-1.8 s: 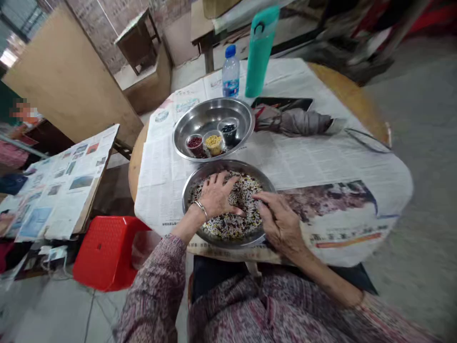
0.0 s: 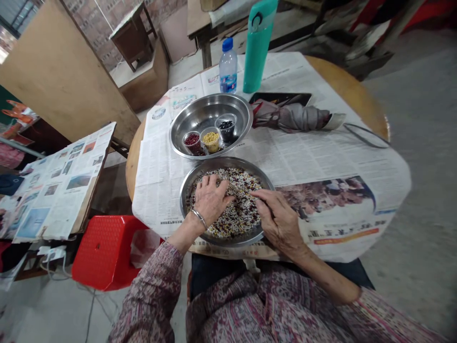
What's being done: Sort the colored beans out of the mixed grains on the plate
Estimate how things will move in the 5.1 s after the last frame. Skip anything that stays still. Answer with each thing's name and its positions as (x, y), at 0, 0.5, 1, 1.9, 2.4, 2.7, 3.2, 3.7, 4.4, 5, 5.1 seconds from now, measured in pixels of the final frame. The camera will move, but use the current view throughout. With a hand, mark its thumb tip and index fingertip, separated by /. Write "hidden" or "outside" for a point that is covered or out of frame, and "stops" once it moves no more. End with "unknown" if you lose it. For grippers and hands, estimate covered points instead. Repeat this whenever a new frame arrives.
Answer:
left hand: (232, 197)/(228, 185) (219, 213)/(222, 212) (205, 224)/(209, 229) (208, 222)/(209, 223) (205, 221)/(207, 224) (203, 221)/(205, 224) (206, 220)/(204, 217) stops
right hand: (259, 203)/(248, 194) (256, 205)/(247, 197) (246, 219)/(248, 221) (231, 185)/(228, 188) (221, 211)/(217, 216) (224, 223)/(221, 227) (200, 209)/(194, 201) (235, 195)/(233, 187) (229, 210)/(220, 213) (217, 207)/(210, 208) (212, 215)/(204, 217)

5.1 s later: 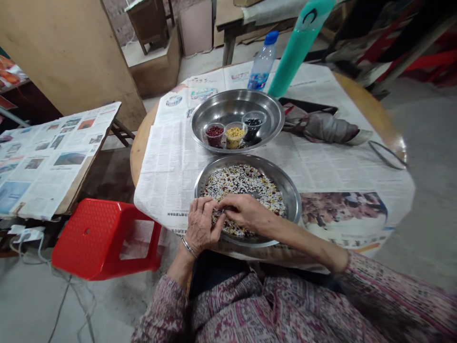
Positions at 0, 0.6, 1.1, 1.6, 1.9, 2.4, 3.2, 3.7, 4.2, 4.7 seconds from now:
mixed grains and colored beans: (243, 197) (239, 203) (242, 199) (242, 199) (236, 200) (240, 193) (235, 202) (244, 199) stops
left hand: (223, 215)/(220, 208) (222, 215)/(219, 206) (222, 215)/(219, 206) (222, 215)/(218, 205) (220, 215)/(219, 205) (226, 222)/(229, 216) (267, 195)/(270, 176) (226, 193)/(229, 187) (256, 184)/(260, 183) (246, 184)/(240, 173)
right hand: (227, 211)/(217, 211) (235, 185)/(229, 188) (231, 206)/(223, 203) (216, 211)/(205, 192) (227, 202)/(224, 178) (244, 221)/(245, 223) (282, 199)/(271, 191) stops

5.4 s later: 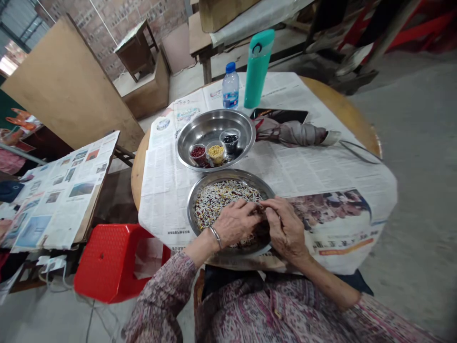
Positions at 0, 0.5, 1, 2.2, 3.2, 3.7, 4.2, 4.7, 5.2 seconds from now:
mixed grains and colored beans: (226, 206) (232, 213) (226, 217) (233, 207) (226, 219) (229, 217) (229, 217) (229, 217) (230, 213)
left hand: (257, 223)/(261, 219) (214, 219)/(217, 218) (211, 231)/(216, 234) (212, 232)/(212, 227) (211, 231)/(215, 230) stops
right hand: (268, 211)/(259, 206) (265, 213)/(258, 207) (225, 202)/(221, 196) (215, 232)/(206, 228) (222, 201)/(219, 201) (203, 161)/(201, 162) (195, 156)/(197, 157) (192, 153)/(194, 154) (233, 225)/(233, 233)

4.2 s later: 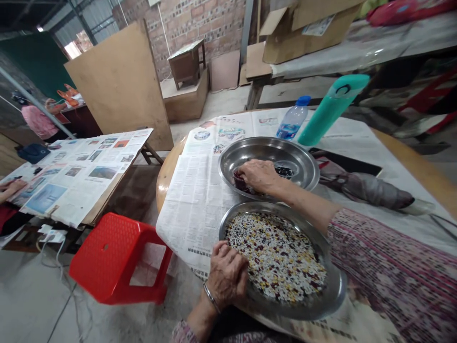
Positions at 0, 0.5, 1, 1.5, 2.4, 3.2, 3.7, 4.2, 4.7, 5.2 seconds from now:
mixed grains and colored beans: (273, 256) (273, 256) (269, 249) (273, 256) (271, 250) (279, 255) (276, 255) (268, 256) (278, 257) (264, 252)
left hand: (246, 267)/(248, 267) (246, 266)/(249, 268) (248, 266)/(250, 267) (245, 263)/(249, 259) (271, 280)/(283, 269) (271, 260)/(274, 254) (262, 244)/(269, 242) (301, 253)/(310, 243) (262, 265)/(262, 251) (311, 272)/(318, 254)
right hand: (241, 173)/(239, 175) (240, 170)/(239, 171) (272, 265)/(269, 273) (245, 242)/(242, 240) (316, 273)/(308, 268) (329, 272)/(316, 253) (329, 272)/(315, 253) (338, 274)/(321, 255) stops

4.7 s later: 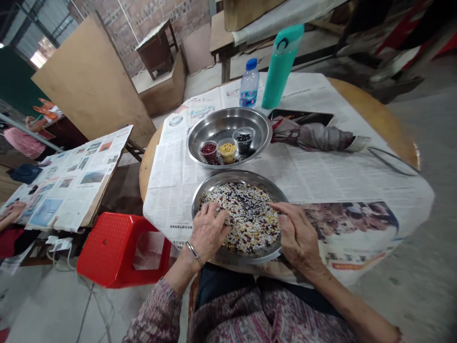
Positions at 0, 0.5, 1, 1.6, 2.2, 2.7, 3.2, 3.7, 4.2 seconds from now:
mixed grains and colored beans: (240, 216) (232, 216) (241, 217) (235, 220) (233, 220) (235, 215) (231, 219) (234, 220) (235, 220)
left hand: (229, 227)/(229, 215) (269, 223)/(274, 207) (217, 227)/(223, 225) (217, 231)/(223, 230) (218, 230)/(222, 234) (218, 236)/(208, 216) (218, 233)/(211, 216) stops
right hand: (281, 218)/(268, 207) (283, 219)/(270, 207) (283, 219)/(270, 207) (263, 222)/(260, 216) (239, 218)/(235, 218) (212, 234)/(202, 231) (236, 224)/(230, 219) (234, 201)/(226, 198) (225, 212)/(220, 214)

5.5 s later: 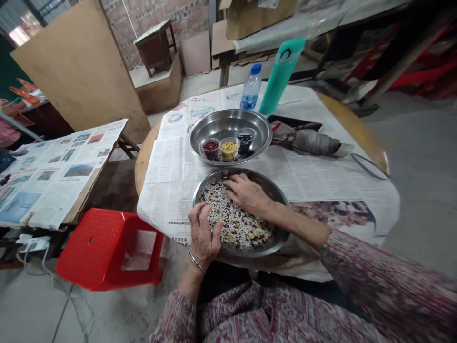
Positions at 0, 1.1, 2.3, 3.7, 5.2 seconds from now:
left hand: (218, 223)/(212, 206) (260, 236)/(265, 233) (253, 239)/(251, 236) (262, 228)/(272, 226) (249, 221)/(252, 220)
right hand: (227, 190)/(222, 185) (263, 209)/(255, 208) (270, 212)/(265, 210) (277, 209)/(266, 207) (276, 210)/(266, 207)

